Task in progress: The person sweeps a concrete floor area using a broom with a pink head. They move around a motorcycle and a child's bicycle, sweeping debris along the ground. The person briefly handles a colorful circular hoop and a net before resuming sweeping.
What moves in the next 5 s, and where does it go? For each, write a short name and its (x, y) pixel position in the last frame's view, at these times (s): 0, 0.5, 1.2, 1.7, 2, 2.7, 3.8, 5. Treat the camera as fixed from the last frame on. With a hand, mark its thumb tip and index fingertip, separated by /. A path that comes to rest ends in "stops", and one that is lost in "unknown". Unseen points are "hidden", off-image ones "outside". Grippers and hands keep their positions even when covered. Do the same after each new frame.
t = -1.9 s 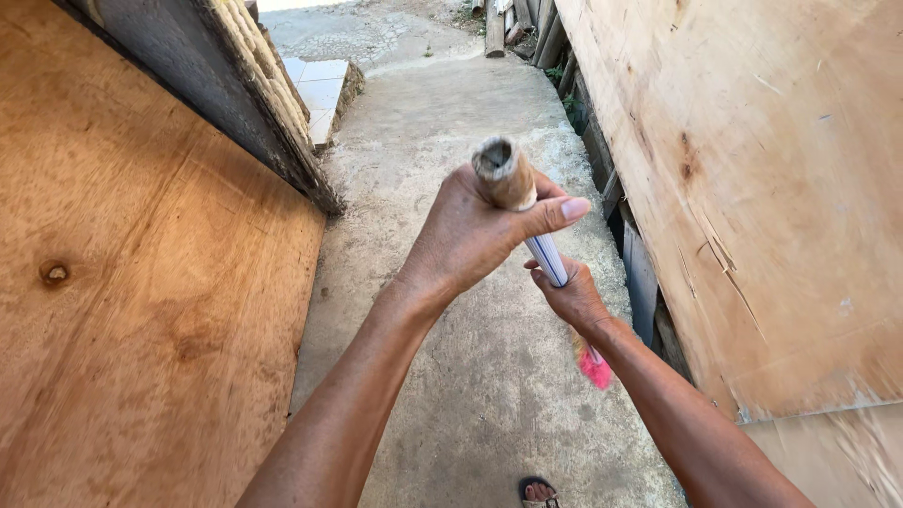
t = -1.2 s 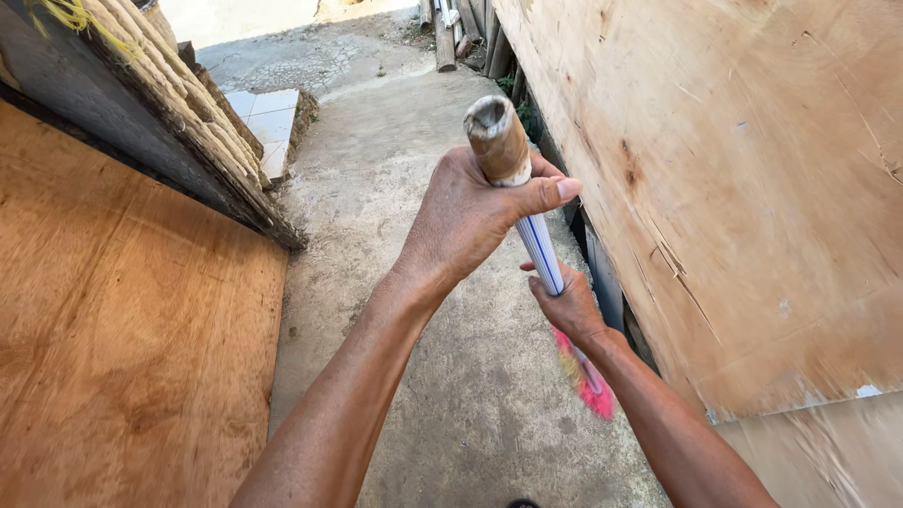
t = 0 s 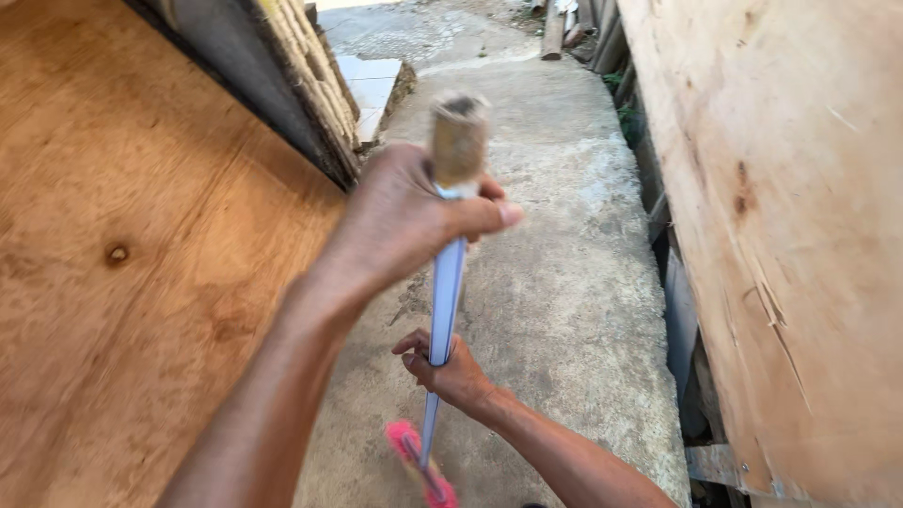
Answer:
broom with pink head and striped handle: (440, 347) (487, 274) (219, 357) (225, 270) (116, 322) (241, 167) (278, 125) (433, 119)
left hand: (517, 213)/(500, 210) (442, 218)/(436, 200) (204, 260)/(197, 249) (53, 209)/(78, 202) (47, 173)/(43, 181) (136, 73)/(150, 82) (267, 9)/(257, 23) (410, 1)/outside
right hand: (404, 358)/(394, 353) (475, 273)/(467, 264) (234, 380)/(227, 378) (278, 283)/(274, 280) (154, 358)/(148, 356) (275, 200)/(269, 200) (286, 163)/(282, 164) (455, 160)/(461, 154)

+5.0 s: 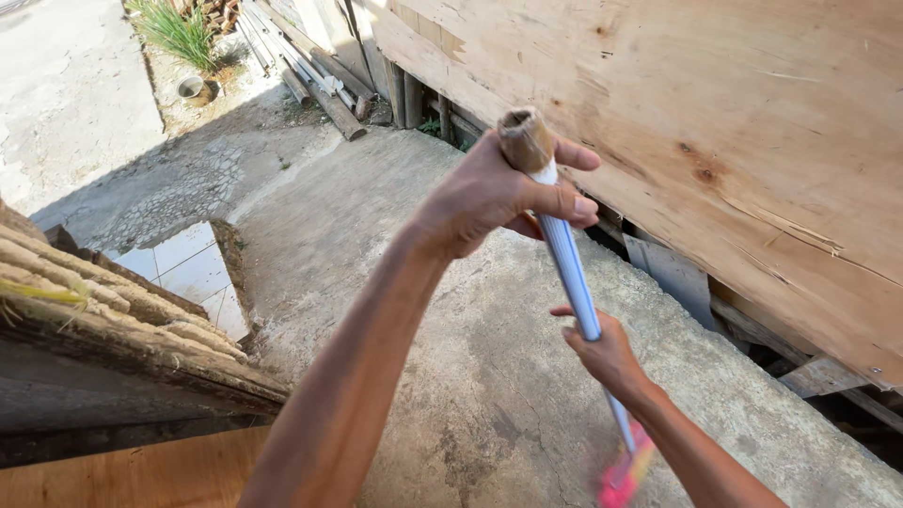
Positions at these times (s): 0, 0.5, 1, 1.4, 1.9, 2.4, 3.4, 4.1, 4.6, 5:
broom with pink head and striped handle: (588, 325) (615, 175) (717, 197) (690, 123) (642, 194) (577, 190) (536, 115) (577, 50) (587, 75) (572, 89)
left hand: (581, 209)/(585, 165) outside (751, 60)/(741, 51) outside (677, 58)/(676, 44) (555, 28)/outside outside outside outside (612, 11)/outside
right hand: (566, 334)/(556, 319) (567, 200)/(557, 186) (674, 235)/(663, 224) (625, 158)/(620, 150) (609, 225)/(601, 216) (562, 214)/(560, 206) (521, 151)/(517, 145) (543, 96)/(541, 90) (562, 90)/(570, 76) (547, 119)/(549, 114)

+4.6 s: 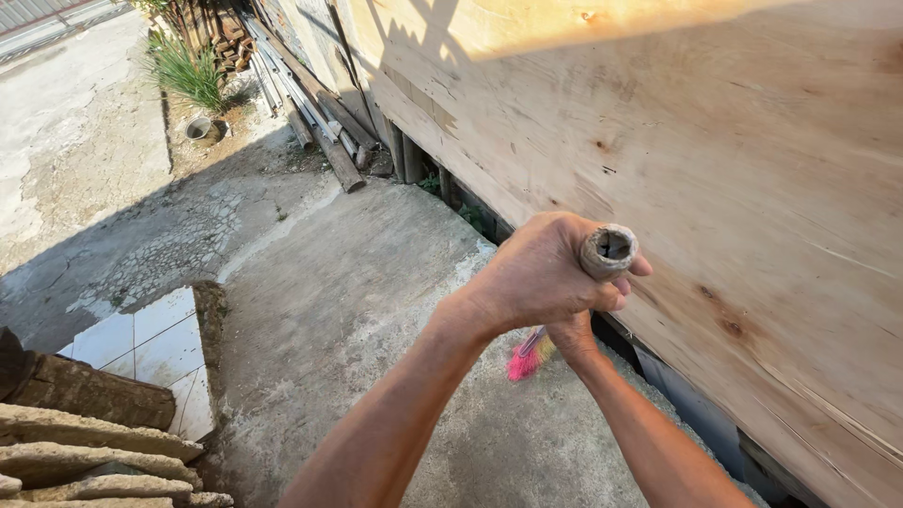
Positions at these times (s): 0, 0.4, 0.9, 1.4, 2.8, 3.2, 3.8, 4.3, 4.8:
broom with pink head and striped handle: (557, 319) (543, 304) outside outside (264, 378) outside (188, 422) (261, 371) (259, 363)
left hand: (625, 289)/(636, 273) (584, 281)/(602, 259) outside/(5, 450) outside (73, 328)/(67, 326) (129, 418)/(105, 427) outside (159, 324)/(158, 322) (161, 286)/(153, 289)
right hand: (535, 284)/(547, 266) (522, 296)/(526, 288) (286, 469)/(285, 441) outside (290, 392)/(282, 394) outside (225, 431)/(214, 432) (279, 385)/(271, 384) (278, 380)/(266, 379)

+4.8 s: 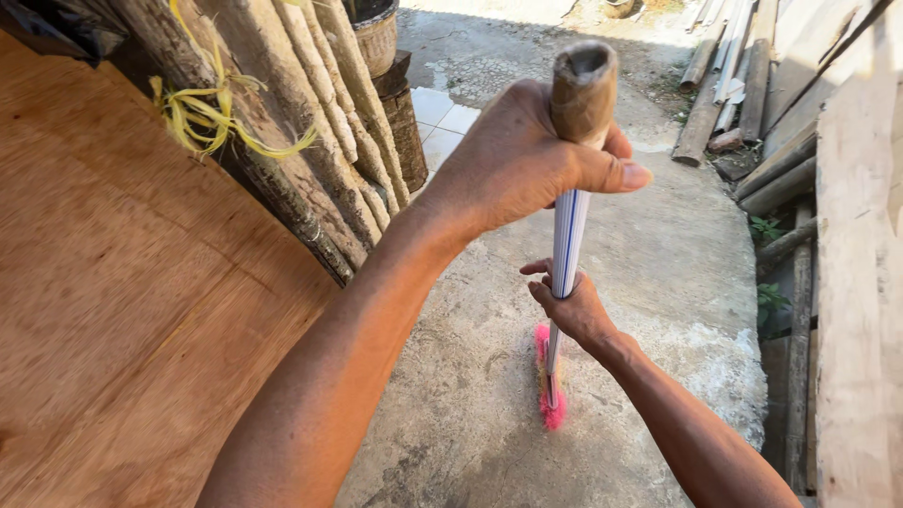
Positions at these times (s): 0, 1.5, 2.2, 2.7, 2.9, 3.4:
broom with pink head and striped handle: (562, 284) (620, 265) (475, 120) (426, 74) (476, 80) (477, 63)
left hand: (629, 190)/(608, 179) (728, 114)/(692, 88) outside outside (457, 61)/(470, 56) (472, 32)/(477, 27)
right hand: (534, 289)/(526, 277) (573, 274)/(566, 265) (468, 154)/(465, 153) (414, 95)/(419, 95) (421, 120)/(424, 120) (424, 120)/(426, 121)

